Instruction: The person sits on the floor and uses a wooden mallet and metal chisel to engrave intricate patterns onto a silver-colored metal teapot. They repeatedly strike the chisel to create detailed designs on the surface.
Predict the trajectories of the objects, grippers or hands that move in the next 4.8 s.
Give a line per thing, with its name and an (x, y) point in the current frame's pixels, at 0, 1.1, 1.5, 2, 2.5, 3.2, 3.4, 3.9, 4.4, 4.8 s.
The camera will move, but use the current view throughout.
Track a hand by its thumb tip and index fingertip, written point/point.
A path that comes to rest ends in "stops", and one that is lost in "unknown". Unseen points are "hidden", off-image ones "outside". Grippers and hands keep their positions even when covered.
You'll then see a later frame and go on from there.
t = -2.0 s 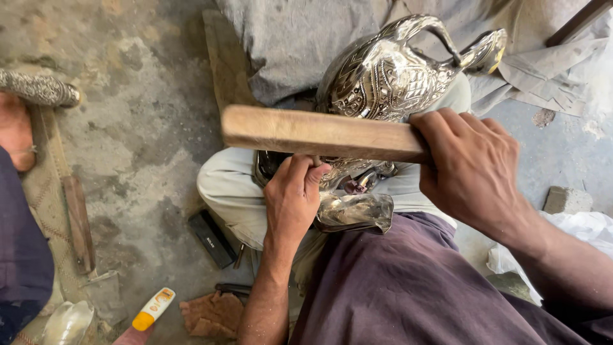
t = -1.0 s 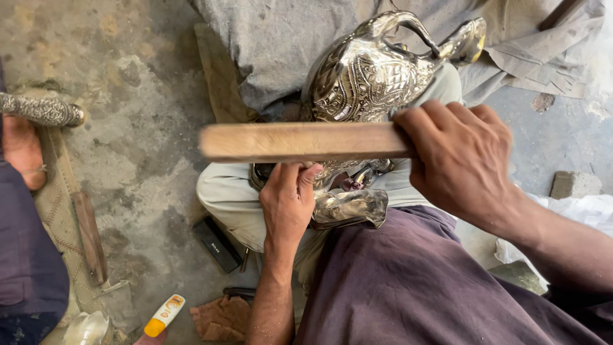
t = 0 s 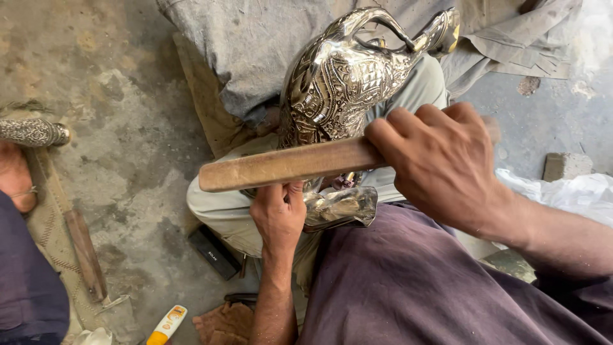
wooden stick mallet: (340, 156) (325, 95) (267, 129) (321, 119) (394, 139) (377, 117) (433, 104) (436, 123) (428, 145) (432, 129)
metal chisel: (285, 191) (254, 158) (257, 163) (283, 150) (324, 160) (290, 154) (272, 144) (322, 152) (330, 155) (334, 158)
left hand: (300, 175)/(290, 170) (275, 158)/(259, 163) (274, 160)/(265, 164) (292, 164)/(282, 142) (303, 154)/(323, 147) (292, 162)/(290, 147) (293, 155)/(281, 139) (313, 157)/(321, 142) (317, 160)/(331, 152) (318, 157)/(333, 144)
right hand: (388, 144)/(381, 136) (385, 142)/(410, 112) (326, 100)/(334, 96) (378, 158)/(396, 134) (385, 180)/(406, 158) (387, 176)/(409, 158) (400, 170)/(429, 135) (449, 136)/(450, 110) (441, 142)/(441, 122) (436, 132)/(437, 123)

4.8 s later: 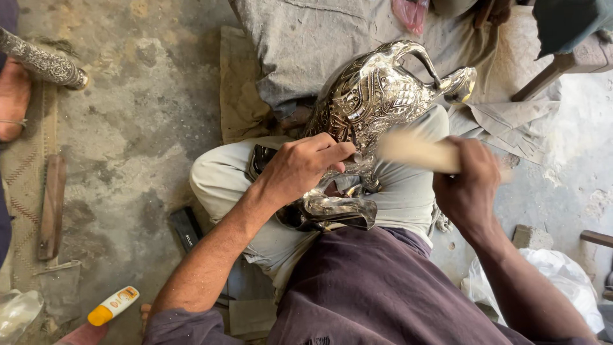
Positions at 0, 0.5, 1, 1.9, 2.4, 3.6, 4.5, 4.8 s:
wooden stick mallet: (436, 157) (462, 128) (455, 122) (435, 113) (414, 116) (253, 121) (317, 114) (346, 115)
metal chisel: (351, 158) (352, 147) (345, 145) (338, 143) (259, 151) (273, 152) (289, 156) (285, 164)
left hand: (335, 156)/(356, 143) (326, 145)/(350, 139) (335, 155)/(345, 137) (327, 157)/(333, 140) (276, 151)/(261, 142) (288, 153)/(281, 155) (301, 158)/(293, 155) (302, 161)/(296, 158)
right hand: (438, 160)/(441, 152) (429, 152)/(436, 146) (428, 150)/(437, 139) (419, 144)/(422, 135) (412, 155)/(428, 127) (295, 102)/(275, 89) (352, 100)/(328, 85) (353, 97)/(334, 93)

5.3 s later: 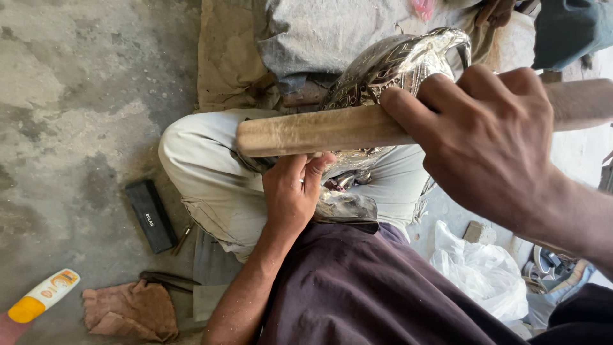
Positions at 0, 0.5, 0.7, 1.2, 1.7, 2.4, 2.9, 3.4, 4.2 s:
wooden stick mallet: (402, 123) (395, 140) (404, 137) (407, 132) (422, 104) (393, 102) (368, 96) (382, 134) (428, 96)
metal chisel: (311, 157) (300, 151) (295, 148) (283, 140) (348, 142) (346, 141) (348, 139) (342, 149) (342, 138)
left hand: (329, 157)/(325, 151) (329, 162)/(324, 158) (329, 162)/(324, 156) (307, 143)/(295, 140) (357, 155)/(355, 132) (352, 157)/(349, 137) (357, 153)/(349, 135) (353, 155)/(347, 138) (350, 150)/(342, 133)
right hand: (419, 107)/(390, 91) (423, 119)/(403, 110) (422, 119)/(406, 108) (445, 172)/(474, 161) (440, 176)/(468, 154) (437, 161)/(459, 139) (444, 162)/(456, 144) (444, 159)/(459, 139) (439, 143)/(460, 121)

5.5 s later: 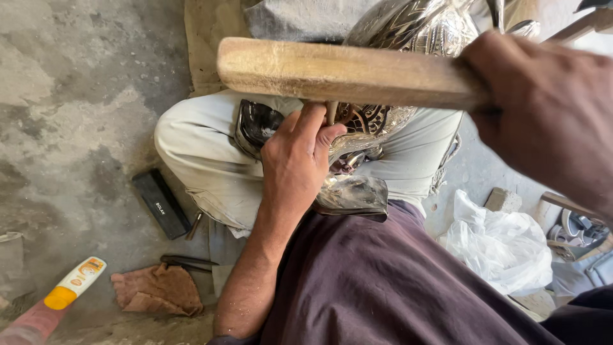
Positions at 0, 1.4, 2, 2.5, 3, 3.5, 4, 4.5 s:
wooden stick mallet: (378, 77) (354, 40) (348, 31) (326, 36) (386, 79) (349, 61) (340, 67) (572, 78)
metal chisel: (331, 113) (322, 100) (319, 105) (317, 109) (319, 119) (320, 122) (336, 122) (239, 152)
left hand: (347, 122)/(333, 96) (342, 118)/(323, 102) (341, 117)/(321, 102) (339, 119)/(319, 116) (340, 122)/(322, 127) (343, 129)/(328, 119) (351, 128)/(338, 124) (266, 151)/(246, 141)
right hand: (463, 89)/(484, 43) (457, 83)/(460, 44) (452, 76)/(460, 29) (453, 77)/(469, 47) (458, 67)/(458, 36) (461, 109)/(480, 56) (469, 107)/(483, 91) (493, 135)/(514, 126)

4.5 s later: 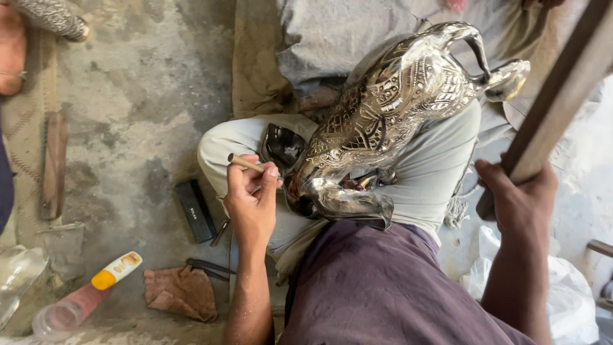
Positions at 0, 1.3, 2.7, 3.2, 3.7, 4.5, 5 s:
wooden stick mallet: (551, 110) (540, 105) (494, 153) (588, 164) (566, 166) (499, 154) (544, 137)
metal chisel: (251, 166) (306, 124) (397, 141) (402, 134) (397, 135) (391, 132) (390, 132)
left hand: (272, 167)/(258, 158) (324, 132)/(311, 115) (382, 132)/(412, 130) (380, 131)/(407, 121) (381, 130)/(406, 118) (385, 135)/(400, 118) (384, 136)/(399, 117)
right hand: (484, 162)/(505, 155) (491, 160)/(520, 139) (518, 167)/(525, 156) (526, 157)/(540, 154) (524, 165)/(545, 153) (528, 156)/(543, 152) (520, 160)/(536, 141)

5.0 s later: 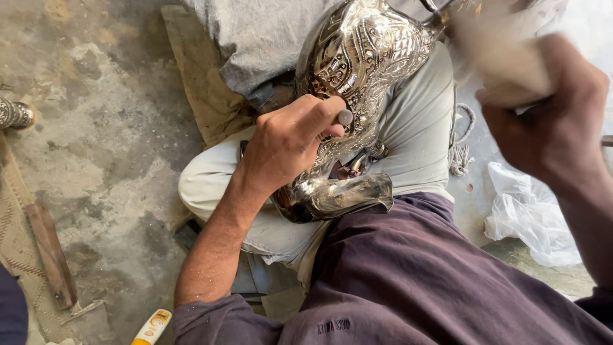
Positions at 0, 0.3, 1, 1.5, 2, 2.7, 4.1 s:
wooden stick mallet: (503, 62) (557, 51) (452, 81) (449, 81) (547, 34) (427, 120) (436, 115)
metal chisel: (342, 118) (339, 113) (334, 114) (331, 122) (333, 120) (302, 123) (382, 137)
left hand: (340, 122)/(342, 101) (338, 122)/(339, 101) (340, 124)/(340, 94) (331, 127)/(340, 100) (337, 125)/(337, 107) (330, 121)/(319, 106) (367, 137)/(384, 129)
right hand: (488, 95)/(496, 71) (480, 90)/(497, 61) (481, 83)/(491, 71) (481, 77)/(497, 61) (480, 82)/(507, 50) (462, 128)/(477, 102) (443, 161)/(463, 158)

